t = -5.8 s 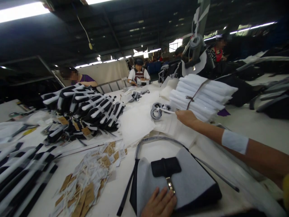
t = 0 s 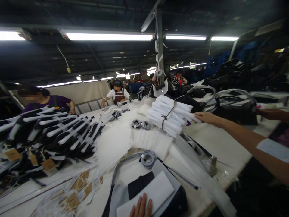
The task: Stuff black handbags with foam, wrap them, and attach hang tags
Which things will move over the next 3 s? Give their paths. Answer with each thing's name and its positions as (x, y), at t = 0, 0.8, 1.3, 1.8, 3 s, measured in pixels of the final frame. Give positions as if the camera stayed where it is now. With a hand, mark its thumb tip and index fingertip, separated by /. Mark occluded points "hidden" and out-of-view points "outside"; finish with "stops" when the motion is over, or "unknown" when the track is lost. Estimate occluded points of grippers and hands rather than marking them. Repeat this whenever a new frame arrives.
black and grey handbag: (145, 192) (145, 192) (145, 197) (143, 201) (144, 202)
white foam pad: (186, 115) (184, 156) outside outside (175, 209)
right hand: (195, 115)/(192, 115) (220, 162)/(210, 156) (194, 210)/(184, 207) (180, 213)/(168, 203) (181, 209)/(179, 206)

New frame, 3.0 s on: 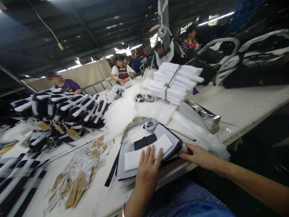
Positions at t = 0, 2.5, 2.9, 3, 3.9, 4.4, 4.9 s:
black and grey handbag: (147, 151) (133, 143) (130, 145) (131, 143) (137, 148) (139, 151) (139, 151)
white foam pad: (148, 153) (111, 157) (110, 162) (110, 161) (136, 149) (140, 154) (140, 154)
white foam pad: (174, 156) (144, 136) (143, 137) (143, 136) hidden hidden hidden
translucent wrapping strip: hidden (207, 141) (183, 154) (180, 162) (162, 168) (141, 121) (141, 121)
left hand: (155, 162)/(161, 149) (133, 154)/(124, 142) (133, 154)/(124, 142) (133, 154)/(124, 142) (142, 155)/(147, 144) (154, 159)/(156, 150) (154, 159)/(155, 149)
right hand: (178, 154)/(177, 153) (188, 125)/(193, 127) (171, 160)/(170, 160) (169, 159)/(167, 156) (169, 163)/(163, 165) (143, 128)/(144, 128) (142, 128)/(144, 125)

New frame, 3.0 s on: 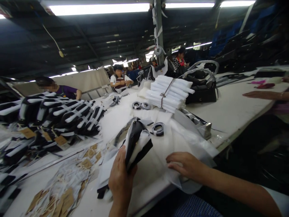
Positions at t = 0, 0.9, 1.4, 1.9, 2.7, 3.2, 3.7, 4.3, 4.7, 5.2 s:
black and grey handbag: (129, 149) (135, 155) (138, 158) stops
white foam pad: (107, 169) (134, 156) (139, 161) stops
translucent wrapping strip: (178, 169) (161, 176) (138, 127) (138, 129) (142, 125) (154, 150) (160, 156) (161, 155) (161, 157) (163, 159)
left hand: (131, 162)/(123, 148) (140, 163)/(146, 150) (152, 167)/(154, 156) (152, 167)/(154, 156) (150, 167)/(152, 155) (148, 166)/(150, 155) (155, 168)/(161, 155) (157, 169)/(161, 159) (157, 169)/(160, 159) (155, 171)/(160, 159)
right hand: (168, 166)/(165, 163) (168, 170)/(162, 172) (141, 135)/(141, 135) (139, 135)/(141, 132) (141, 129)/(143, 128) (164, 162)/(151, 155) (169, 163)/(153, 156) unknown

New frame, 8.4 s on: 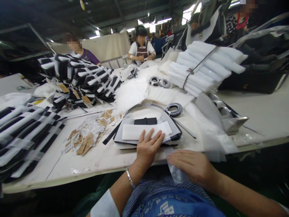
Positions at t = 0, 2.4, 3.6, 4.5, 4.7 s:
translucent wrapping strip: (174, 163) hidden (164, 130) stops
right hand: (181, 163)/(169, 162) (217, 104)/(225, 112) (247, 98)/(244, 107) (227, 134)/(224, 135) (188, 130)/(187, 132)

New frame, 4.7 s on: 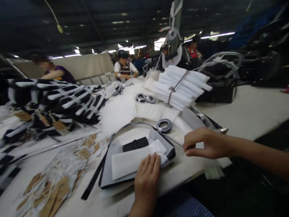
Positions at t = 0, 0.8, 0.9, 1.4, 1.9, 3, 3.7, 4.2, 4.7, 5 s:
translucent wrapping strip: (160, 151) (140, 148) (141, 149) (140, 149) (144, 153) (154, 152) (164, 157) (159, 150) stops
left hand: (156, 167)/(159, 157) (156, 166)/(159, 157) (157, 166)/(159, 157) (157, 165)/(159, 157) (158, 166)/(159, 157) (157, 165)/(159, 156) (152, 164)/(158, 156) (151, 164)/(158, 158) (123, 178)/(132, 167) (126, 178)/(132, 167)
right hand: (186, 154)/(185, 155) (154, 148)/(153, 146) (153, 149)/(153, 144) (151, 147)/(150, 138) (148, 139)/(146, 135) (149, 145)/(140, 135) (145, 136)/(142, 137) (155, 160)/(147, 152) (157, 164)/(149, 156) (159, 180)/(157, 185)

